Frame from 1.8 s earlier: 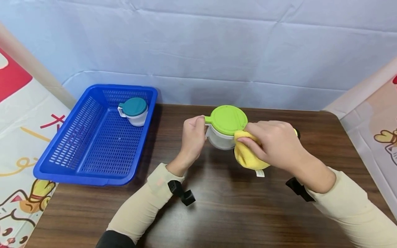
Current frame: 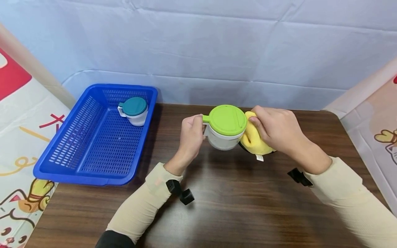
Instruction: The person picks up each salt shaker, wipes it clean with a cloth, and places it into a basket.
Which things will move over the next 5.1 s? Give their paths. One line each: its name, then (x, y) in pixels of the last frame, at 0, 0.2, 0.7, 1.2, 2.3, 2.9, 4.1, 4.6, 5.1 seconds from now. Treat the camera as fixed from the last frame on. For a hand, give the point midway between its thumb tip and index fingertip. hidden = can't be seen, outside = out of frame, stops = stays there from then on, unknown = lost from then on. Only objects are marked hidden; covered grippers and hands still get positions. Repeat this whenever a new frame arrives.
salt shaker with lime green lid: (226, 127) (226, 127) (226, 126) (226, 125) (230, 126) (234, 120) (233, 119) (231, 120) (227, 125)
yellow cloth with black trim: (256, 138) (255, 136) (257, 137) (261, 138) (243, 168) (226, 166) (225, 163) (228, 165) (237, 161)
left hand: (205, 123) (205, 123) (207, 122) (206, 121) (211, 120) (216, 122) (213, 124) (210, 123) (207, 122)
right hand: (259, 120) (258, 119) (257, 117) (264, 120) (243, 149) (229, 140) (229, 136) (233, 138) (241, 141)

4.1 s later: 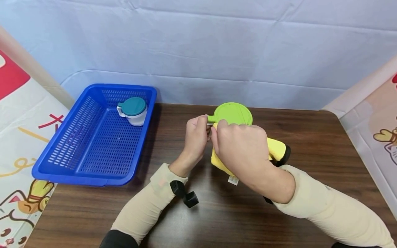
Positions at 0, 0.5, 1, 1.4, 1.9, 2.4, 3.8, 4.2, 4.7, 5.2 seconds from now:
salt shaker with lime green lid: (231, 119) (230, 120) (226, 125) (224, 127) (224, 128) (224, 129) (223, 130) (223, 129) (226, 133) (226, 133)
yellow cloth with black trim: (223, 163) (226, 165) (235, 161) (242, 158) (247, 156) (254, 151) (254, 141) (256, 140) (254, 137) (252, 130)
right hand: (227, 136) (232, 138) (239, 141) (245, 142) (250, 141) (255, 135) (257, 123) (262, 125) (257, 121) (248, 113)

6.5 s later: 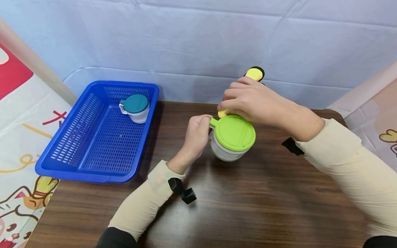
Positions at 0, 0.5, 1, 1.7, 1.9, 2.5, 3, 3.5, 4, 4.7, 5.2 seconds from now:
salt shaker with lime green lid: (233, 138) (231, 135) (228, 134) (224, 130) (223, 130) (225, 131) (224, 130) (224, 130) (224, 130) (225, 132) (227, 135)
yellow cloth with black trim: (252, 76) (253, 117) (256, 121) (262, 133) (263, 137) (256, 144) (255, 143) (256, 142) (255, 139) (253, 130) (253, 125)
left hand: (215, 124) (213, 124) (211, 123) (205, 120) (204, 120) (206, 121) (205, 121) (205, 122) (205, 122) (207, 122) (209, 123)
right hand: (228, 113) (236, 110) (244, 108) (260, 120) (261, 124) (256, 129) (254, 127) (254, 126) (253, 124) (248, 113) (241, 110)

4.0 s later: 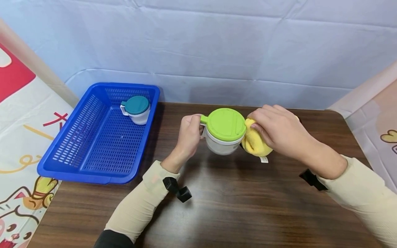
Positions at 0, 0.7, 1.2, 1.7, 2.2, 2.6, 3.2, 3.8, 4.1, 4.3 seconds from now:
salt shaker with lime green lid: (225, 132) (226, 134) (228, 136) (229, 138) (232, 141) (233, 142) (230, 136) (227, 131) stops
yellow cloth with black trim: (256, 141) (254, 131) (254, 126) (252, 120) (258, 79) (258, 85) (259, 125) (265, 131) (267, 137) (268, 142)
left hand: (206, 123) (208, 123) (210, 124) (212, 124) (216, 125) (217, 126) (213, 123) (207, 121) stops
right hand: (254, 125) (248, 114) (241, 111) (236, 110) (229, 115) (229, 120) (242, 111) (264, 117) (266, 122) (266, 126)

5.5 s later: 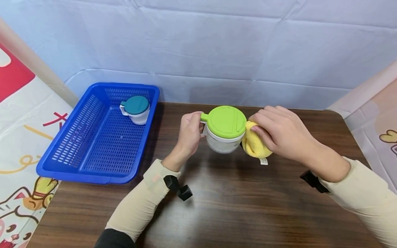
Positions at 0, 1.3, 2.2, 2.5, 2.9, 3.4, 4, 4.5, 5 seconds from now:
salt shaker with lime green lid: (225, 129) (229, 140) (230, 140) (229, 139) (227, 138) (225, 137) (225, 137) (225, 146) (226, 147)
yellow cloth with black trim: (256, 143) (252, 123) (259, 88) (252, 119) (255, 120) (263, 121) (243, 129) (262, 108) (267, 106)
left hand: (206, 121) (212, 124) (213, 124) (214, 123) (211, 124) (210, 124) (211, 123) (215, 127) (215, 129)
right hand: (255, 126) (237, 112) (229, 116) (236, 109) (247, 106) (256, 103) (235, 110) (226, 134) (232, 130)

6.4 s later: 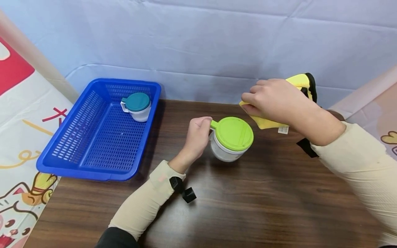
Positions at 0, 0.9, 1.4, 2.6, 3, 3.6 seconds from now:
salt shaker with lime green lid: (231, 139) (228, 136) (229, 135) (225, 138) (225, 143) (224, 144)
yellow cloth with black trim: (279, 114) (289, 136) (290, 152) (278, 117) (279, 111) (275, 109)
right hand: (256, 105) (266, 128) (263, 148) (242, 138) (238, 137) (236, 133)

